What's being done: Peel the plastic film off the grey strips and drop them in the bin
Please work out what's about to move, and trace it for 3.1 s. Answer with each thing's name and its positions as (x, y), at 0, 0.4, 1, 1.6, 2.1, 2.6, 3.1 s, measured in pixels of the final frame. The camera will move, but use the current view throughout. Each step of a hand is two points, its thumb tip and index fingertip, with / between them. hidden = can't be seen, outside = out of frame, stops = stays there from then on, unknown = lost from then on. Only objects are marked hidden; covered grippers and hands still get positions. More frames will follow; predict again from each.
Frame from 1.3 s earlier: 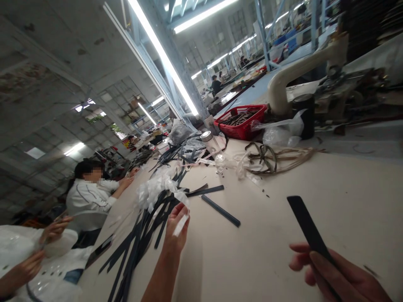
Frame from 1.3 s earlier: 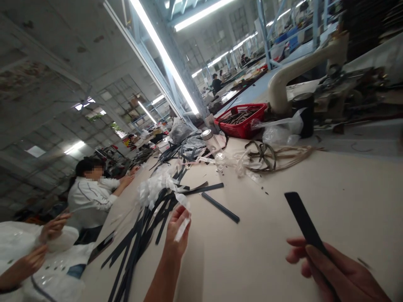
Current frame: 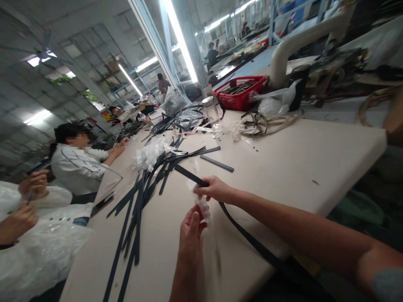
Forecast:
long dark grey strip: (223, 207) (224, 219) (224, 215) (227, 205) (253, 237) (242, 245) (236, 237)
clear plastic film: (203, 209) (207, 223) (212, 220) (197, 210) (201, 213) (188, 214) (194, 204)
left hand: (196, 211)/(201, 204) (205, 214)/(205, 214) (231, 236)/(232, 233) (220, 225)/(220, 227) (211, 218)/(209, 217) (211, 218)/(210, 218) (229, 229)/(228, 228)
right hand: (194, 192)/(196, 193) (193, 206)/(193, 207) (193, 195)/(193, 196) (200, 171)/(197, 180) (255, 244)/(268, 271) (249, 254)/(264, 274) (243, 246)/(254, 273)

